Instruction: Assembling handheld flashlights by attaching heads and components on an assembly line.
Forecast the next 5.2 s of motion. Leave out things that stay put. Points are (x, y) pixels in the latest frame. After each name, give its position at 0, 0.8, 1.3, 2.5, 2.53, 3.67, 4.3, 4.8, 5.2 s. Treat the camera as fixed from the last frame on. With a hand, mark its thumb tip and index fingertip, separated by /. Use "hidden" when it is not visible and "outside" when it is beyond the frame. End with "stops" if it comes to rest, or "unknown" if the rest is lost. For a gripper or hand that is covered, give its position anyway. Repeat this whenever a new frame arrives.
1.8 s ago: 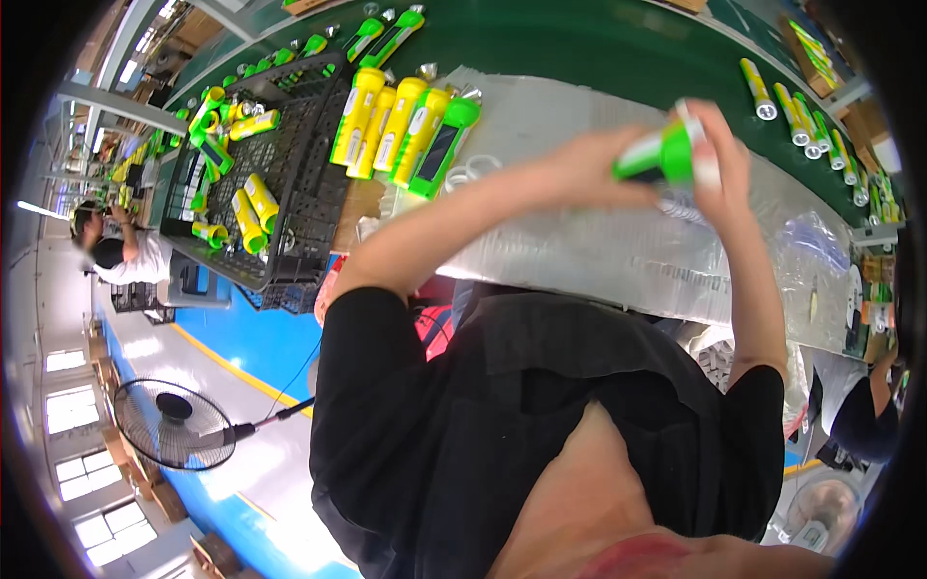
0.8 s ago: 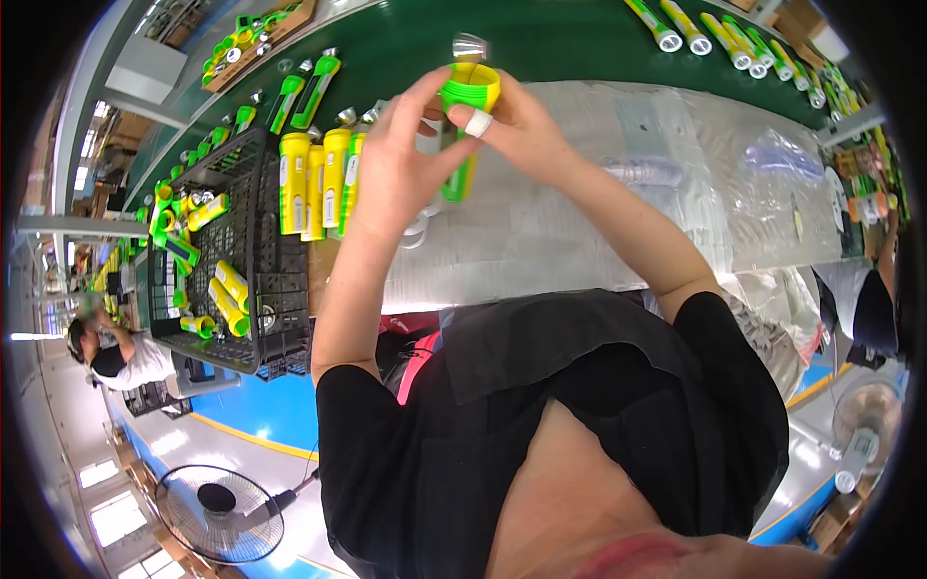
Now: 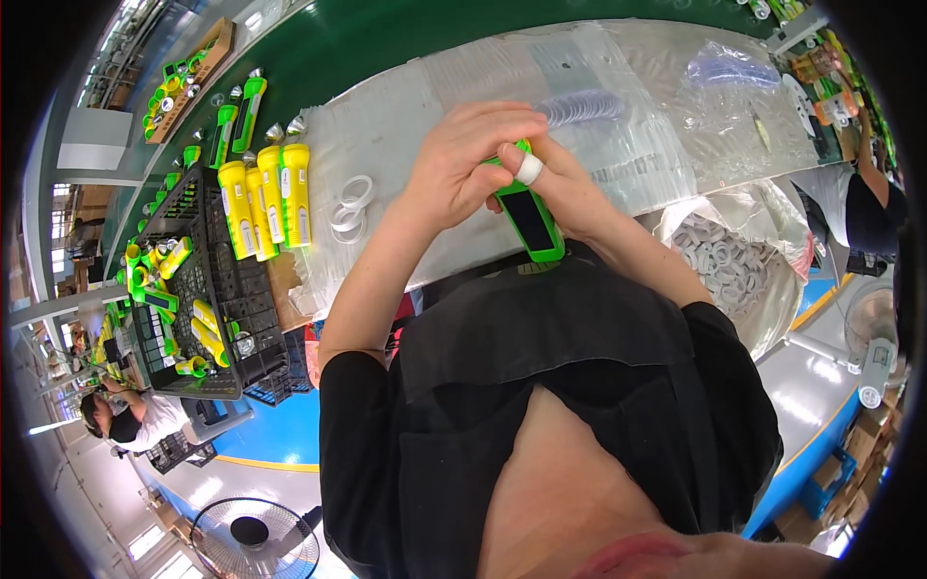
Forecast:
green and yellow flashlight: (527, 207) (602, 180) (531, 179) (439, 126) (440, 126) (456, 123) (476, 117) (472, 115) (479, 196)
white plastic ring: (356, 191) (356, 191) (356, 191) (394, 82) (388, 75) (449, 79) (475, 58) (475, 69) (466, 137)
clear plastic lens: hidden hidden (516, 133) hidden hidden hidden hidden hidden (467, 134)
left hand: (525, 162)/(542, 128) (540, 132)/(533, 101) (485, 138)/(503, 101) (415, 107)/(398, 85) (413, 102)/(396, 81) (452, 122)/(436, 82) (483, 98)/(462, 67) (485, 104)/(463, 76) (462, 142)/(464, 90)
right hand: (501, 145)/(480, 140) (618, 114)/(584, 107) (513, 126)/(489, 121) (417, 109)/(404, 81) (417, 112)/(403, 82) (455, 100)/(424, 52) (451, 77)/(493, 36) (468, 127)/(470, 68) (474, 236)/(457, 213)

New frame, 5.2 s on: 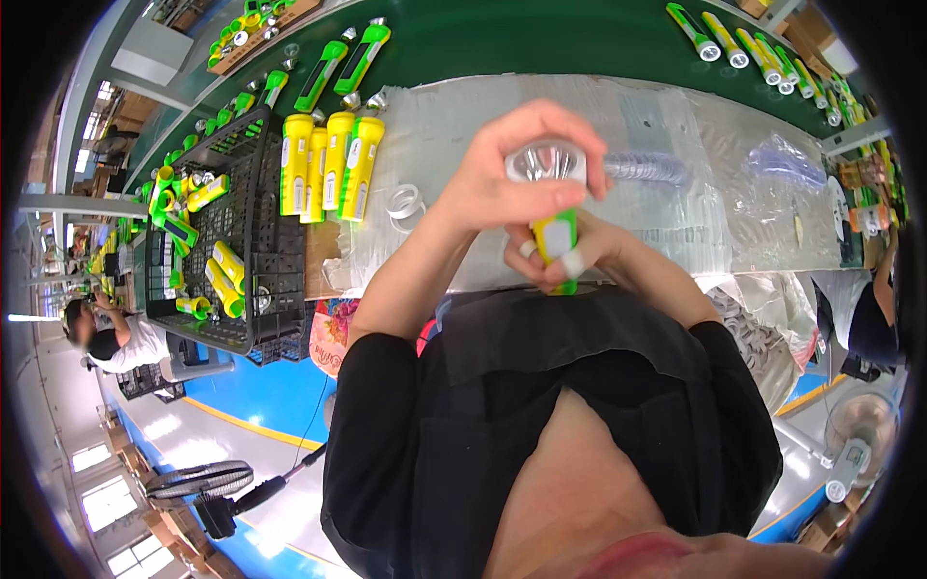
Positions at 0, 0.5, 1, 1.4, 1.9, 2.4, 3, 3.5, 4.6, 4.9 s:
green and yellow flashlight: (553, 224) (535, 145) (541, 157) (761, 258) (677, 300) (607, 235) (567, 129) (725, 65) stops
green and yellow flashlight: (362, 58) (362, 58) (362, 58) (362, 58) (362, 58) (362, 58) (362, 58) (398, 46) (594, 253) (639, 240)
white plastic ring: (546, 164) (522, 125) (522, 138) (793, 215) (683, 262) (594, 209) (552, 133) (733, 83) stops
clear plastic lens: (546, 161) (521, 128) (516, 138) (794, 210) (681, 258) (590, 204) (552, 137) (651, 45) hidden hidden
left hand: (575, 176)/(586, 128) (559, 144)/(552, 88) (555, 163)/(554, 83) (583, 203)/(586, 150) (599, 236)/(608, 180) (629, 255)/(633, 187) (599, 146)/(565, 87) (408, 65)/(376, 53) (578, 191)/(599, 189) (611, 164)/(613, 133)
right hand: (543, 260)/(529, 234) (515, 176)/(523, 125) (520, 183)/(542, 142) (724, 260)/(738, 260) (661, 308)/(684, 295) (591, 261)/(618, 231) (564, 154)/(558, 107) (677, 26)/(650, 7) (566, 206)/(551, 187) (637, 187)/(617, 168)

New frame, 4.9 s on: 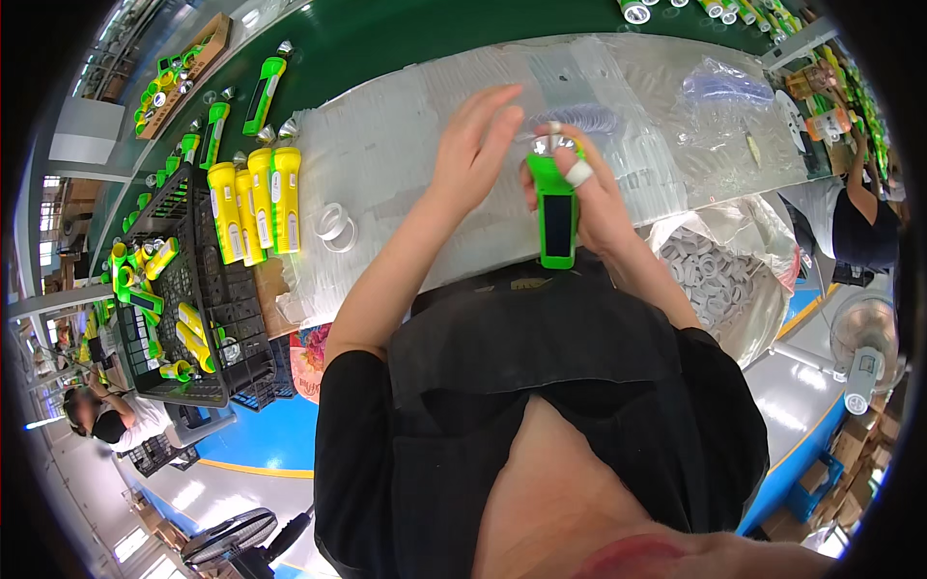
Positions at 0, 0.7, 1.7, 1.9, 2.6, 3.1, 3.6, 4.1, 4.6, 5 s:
green and yellow flashlight: (556, 204) (500, 212) (432, 142) (437, 139) (442, 151) (469, 147) (475, 147) (474, 149) (484, 154) (455, 73)
white plastic ring: (332, 221) (332, 221) (399, 159) (370, 110) (400, 111) (470, 98) (479, 95) (475, 94) (515, 93) (474, 41)
clear plastic lens: hidden (480, 164) (434, 106) (438, 109) (458, 101) (473, 96) (480, 94) (475, 93) (516, 89) hidden
left hand: (527, 129)/(524, 97) (473, 177)/(486, 139) (415, 176)/(405, 156) (408, 137)/(392, 115) (433, 150)/(420, 109) (498, 136)/(477, 95) (500, 125)/(478, 93) (499, 123)/(480, 92) (512, 180)/(451, 59) (465, 107)/(446, 70)
right hand: (558, 146)/(535, 131) (481, 169)/(461, 157) (427, 115)/(413, 95) (428, 119)/(415, 96) (426, 113)/(413, 70) (505, 109)/(480, 83) (481, 113)/(502, 72) (474, 112)/(487, 64) (504, 124)/(481, 57) (459, 32)/(454, 28)

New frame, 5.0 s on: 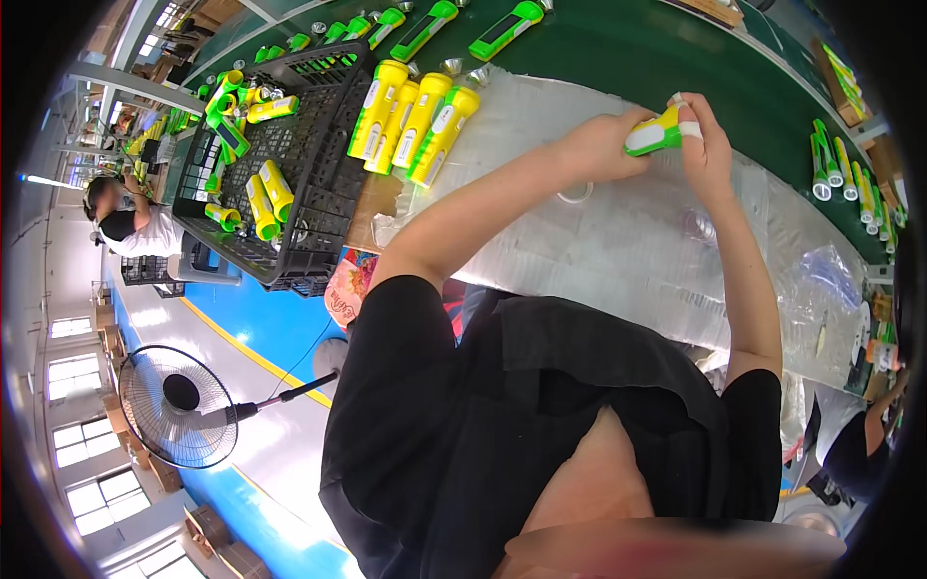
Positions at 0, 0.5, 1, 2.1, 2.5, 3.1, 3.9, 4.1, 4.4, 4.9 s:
green and yellow flashlight: (655, 135) (781, 112) (823, 174) stops
green and yellow flashlight: (443, 136) (461, 116) (658, 251) (697, 304) (688, 300) (656, 243) (657, 216) (661, 219) (672, 227) (670, 237)
white plastic ring: (684, 119) (779, 161) (827, 193) stops
white plastic ring: (575, 188) (575, 188) (575, 188) (575, 188) (575, 188) (605, 179) (657, 163) (660, 169) (684, 188) (696, 199)
clear plastic lens: hidden hidden hidden hidden (692, 228) (660, 200) (671, 190) (674, 188) (678, 184) (691, 192)
left hand: (647, 167)/(646, 125) (471, 127)/(460, 90) (610, 159)/(620, 155) (690, 223)/(695, 187) (680, 237)/(703, 209) (633, 200)/(643, 157) (639, 198)/(654, 167) (639, 205)/(655, 172) (654, 218)/(674, 181) (683, 228)/(691, 190)
right hand: (681, 106)/(675, 98) (745, 101)/(764, 94) (664, 219)/(640, 185) (725, 264)/(708, 237) (699, 259)/(685, 233) (659, 207)/(648, 177) (646, 179)/(644, 147) (651, 188)/(651, 147) (680, 207)/(696, 165) (683, 212)/(711, 190)

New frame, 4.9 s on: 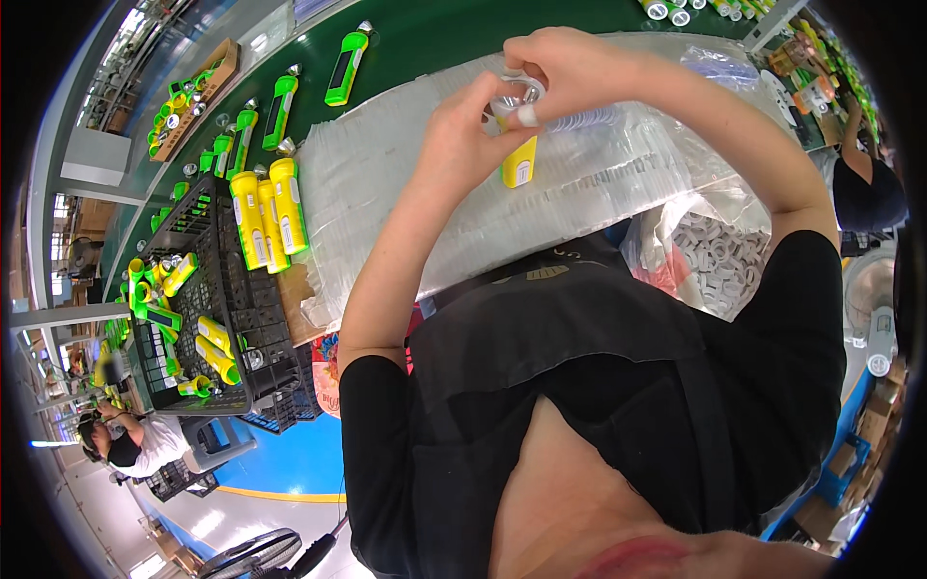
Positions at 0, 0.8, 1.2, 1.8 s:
green and yellow flashlight: (519, 140) (526, 142) (513, 132) (487, 208)
white plastic ring: (517, 96) (515, 85) (514, 80) (434, 166)
clear plastic lens: (516, 96) hidden hidden (430, 164)
left hand: (534, 128)/(512, 93) (553, 121)/(531, 90) (536, 114)/(510, 87) (456, 165)/(476, 123)
right hand: (522, 116)/(532, 80) (538, 108)/(532, 66) (506, 89)/(518, 56) (501, 259)/(486, 243)

